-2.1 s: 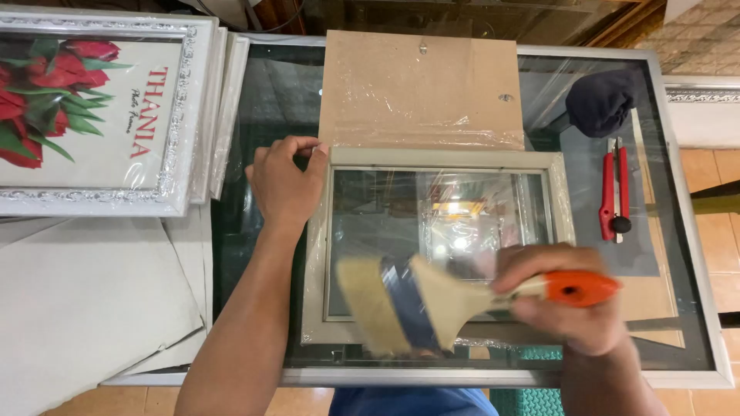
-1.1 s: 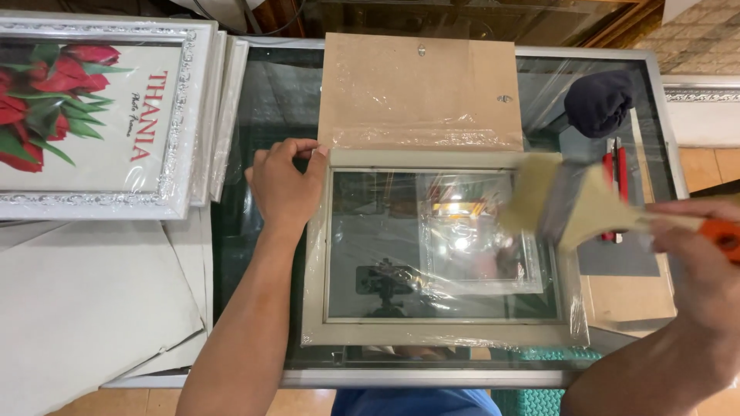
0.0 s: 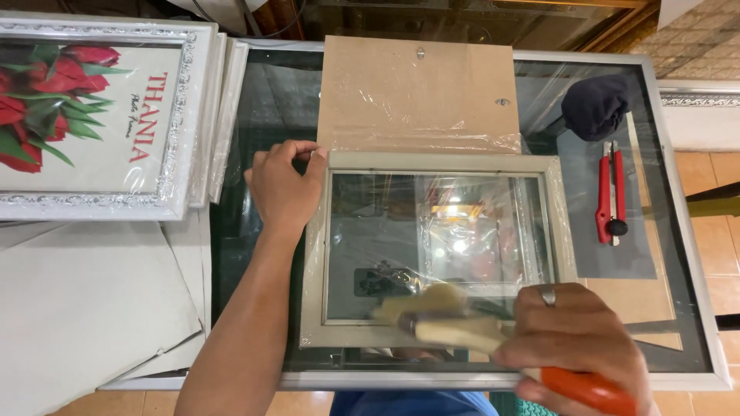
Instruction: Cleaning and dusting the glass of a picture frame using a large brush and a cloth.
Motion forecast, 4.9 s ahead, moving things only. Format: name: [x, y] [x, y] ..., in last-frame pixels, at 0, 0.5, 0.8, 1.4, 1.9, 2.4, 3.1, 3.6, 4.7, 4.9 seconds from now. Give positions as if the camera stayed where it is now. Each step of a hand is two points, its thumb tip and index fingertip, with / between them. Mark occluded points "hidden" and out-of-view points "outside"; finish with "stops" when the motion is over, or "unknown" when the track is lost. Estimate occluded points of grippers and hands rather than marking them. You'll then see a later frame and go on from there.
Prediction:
wide paintbrush with orange-tipped wooden handle: [480, 335] [464, 239] [473, 236] [453, 208] [404, 343] [443, 266] [453, 252] [444, 268] [487, 227] [614, 178]
right hand: [502, 386]/[497, 374] [481, 292]/[473, 264] [531, 290]/[532, 261] [496, 264]/[504, 236] [460, 385]/[436, 377] [477, 264]/[473, 252] [492, 247]/[486, 233] [504, 271]/[494, 251] [532, 217]/[526, 208] [667, 183]/[672, 179]

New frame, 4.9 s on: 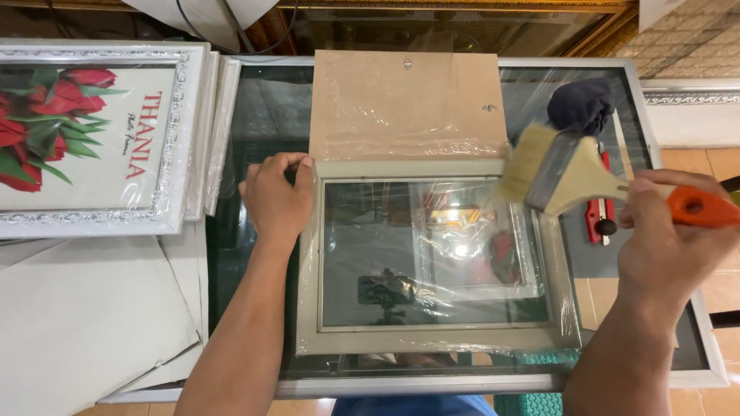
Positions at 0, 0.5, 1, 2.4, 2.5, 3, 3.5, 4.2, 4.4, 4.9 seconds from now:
wide paintbrush with orange-tipped wooden handle: [595, 181] [461, 252] [435, 292] [553, 215] [560, 242] [431, 289] [653, 178] [672, 149] [467, 249] [364, 209]
left hand: [307, 164]/[307, 167] [307, 166]/[307, 169] [305, 167]/[307, 169] [334, 175]/[306, 171] [334, 175]/[306, 171] [335, 173]/[309, 172] [315, 167]/[310, 168] [321, 167]/[299, 145] [430, 269]/[400, 187] [361, 224]/[360, 214]
right hand: [646, 184]/[650, 180] [501, 244]/[494, 232] [476, 282]/[463, 266] [565, 273]/[574, 253] [575, 297]/[584, 282] [484, 288]/[469, 272] [698, 216]/[685, 207] [670, 182]/[685, 178] [515, 292]/[521, 267] [499, 260]/[498, 217]

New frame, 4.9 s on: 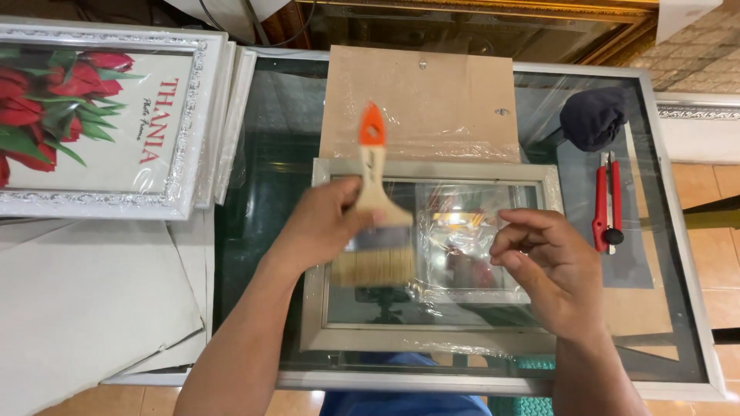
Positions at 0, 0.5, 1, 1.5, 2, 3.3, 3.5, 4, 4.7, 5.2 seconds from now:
wide paintbrush with orange-tipped wooden handle: [372, 202] [462, 255] [409, 215] [495, 212] [668, 179] [566, 188] [561, 182] [605, 179] [453, 168] [435, 323]
left hand: [369, 217]/[368, 207] [450, 243]/[454, 240] [320, 160]/[321, 155] [320, 160]/[322, 158] [320, 159]/[323, 158] [335, 160]/[324, 158] [335, 160]/[325, 158] [333, 159]/[324, 162] [313, 151]/[317, 146] [319, 157]/[320, 154]
right hand: [505, 259]/[507, 217] [460, 295]/[473, 241] [434, 249]/[434, 221] [529, 257]/[536, 229] [678, 206]/[683, 194] [594, 208]/[595, 195] [578, 220]/[580, 203] [633, 192]/[636, 190] [455, 236]/[459, 211] [484, 317]/[472, 301]

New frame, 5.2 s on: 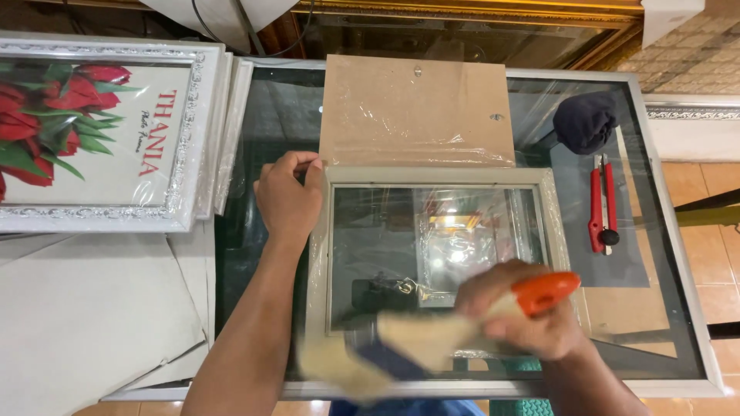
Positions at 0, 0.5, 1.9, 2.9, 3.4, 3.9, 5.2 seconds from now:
wide paintbrush with orange-tipped wooden handle: [437, 335] [633, 183] [695, 179] [495, 316] [590, 166] [545, 280] [641, 201]
left hand: [316, 167]/[317, 164] [330, 168]/[324, 167] [332, 168]/[324, 168] [329, 169]/[322, 169] [329, 168]/[321, 168] [332, 168]/[325, 169] [322, 164]/[321, 167]
right hand: [486, 328]/[474, 312] [657, 196]/[665, 186] [703, 207]/[704, 198] [541, 302]/[526, 295] [594, 215]/[605, 204] [613, 303]/[599, 273] [684, 210]/[682, 206]

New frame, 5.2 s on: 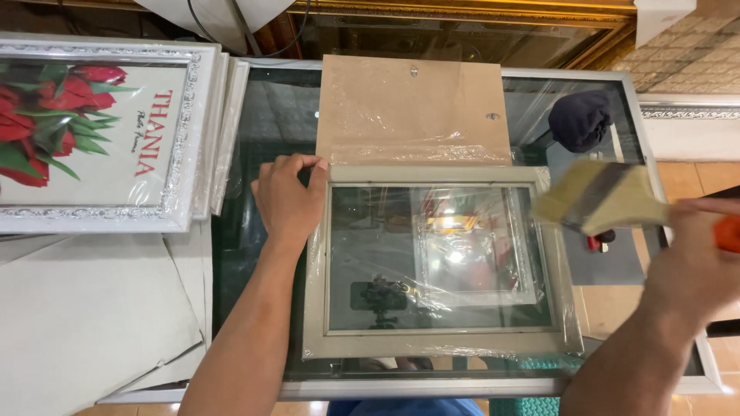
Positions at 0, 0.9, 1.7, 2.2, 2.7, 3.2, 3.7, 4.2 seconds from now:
wide paintbrush with orange-tipped wooden handle: [634, 202] [600, 167] [378, 285] [392, 276] [460, 220] [510, 198] [515, 219] [500, 281]
left hand: [322, 166]/[321, 170] [313, 167]/[318, 161] [290, 158]/[299, 151] [333, 167]/[325, 170] stops
right hand: [675, 211]/[673, 207] [600, 198]/[617, 188] [424, 331]/[402, 318] [420, 325]/[414, 308] [465, 291]/[462, 259] [511, 263]/[520, 236] [560, 272]/[551, 243] [578, 318]/[548, 293]

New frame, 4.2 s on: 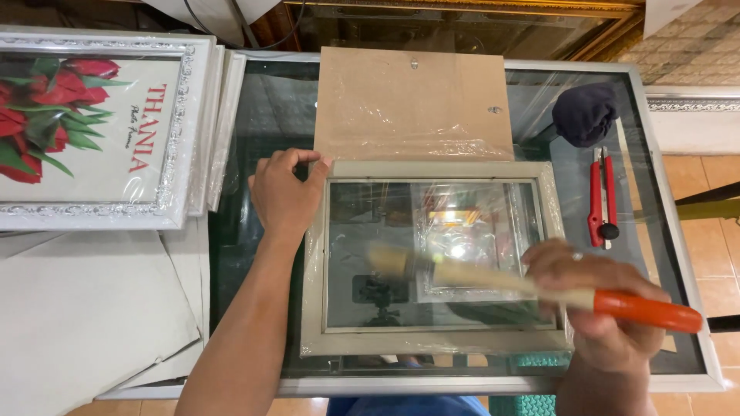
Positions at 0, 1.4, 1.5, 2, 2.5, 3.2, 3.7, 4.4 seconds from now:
wide paintbrush with orange-tipped wooden handle: [497, 280] [570, 167] [554, 200] [506, 317] [588, 218] [480, 210] [432, 199] [374, 272]
left hand: [326, 163]/[318, 164] [326, 161]/[317, 163] [325, 162]/[316, 164] [325, 162]/[317, 164] [324, 162]/[316, 164] [324, 160]/[318, 163] [311, 156]/[314, 153] [280, 149]/[285, 138]
right hand: [577, 317]/[547, 292] [573, 224]/[586, 194] [576, 246]/[578, 217] [591, 293]/[547, 290] [653, 211]/[634, 204] [531, 209]/[515, 198] [439, 262]/[440, 242] [417, 326]/[396, 307]

